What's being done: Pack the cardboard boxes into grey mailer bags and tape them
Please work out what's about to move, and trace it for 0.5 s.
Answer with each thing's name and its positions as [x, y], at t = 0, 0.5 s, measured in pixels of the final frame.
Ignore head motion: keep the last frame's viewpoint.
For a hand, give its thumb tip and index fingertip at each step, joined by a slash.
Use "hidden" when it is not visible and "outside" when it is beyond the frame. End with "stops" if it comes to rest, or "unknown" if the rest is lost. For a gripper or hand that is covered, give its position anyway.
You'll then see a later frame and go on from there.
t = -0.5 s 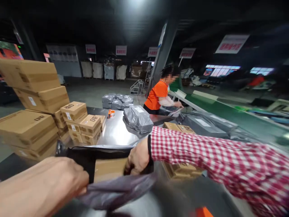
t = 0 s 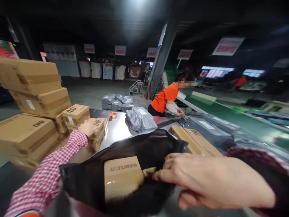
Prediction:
grey mailer bag: [123, 190] [119, 175]
left hand: [95, 122]/[89, 119] [96, 129]/[94, 126]

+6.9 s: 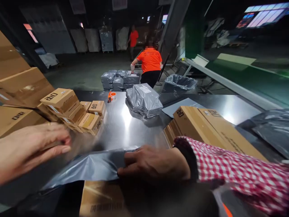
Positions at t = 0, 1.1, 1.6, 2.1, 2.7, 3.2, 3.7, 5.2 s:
grey mailer bag: [113, 181] [105, 184] [106, 182] [106, 193] [105, 197] [104, 201] [110, 197] [107, 188]
right hand: [134, 180]/[118, 177] [160, 140]/[174, 147] [147, 151]/[158, 158] [73, 138]/[68, 127] [80, 159]/[68, 165] [66, 169]/[67, 167] [69, 166]/[69, 162] [74, 163]/[77, 165]

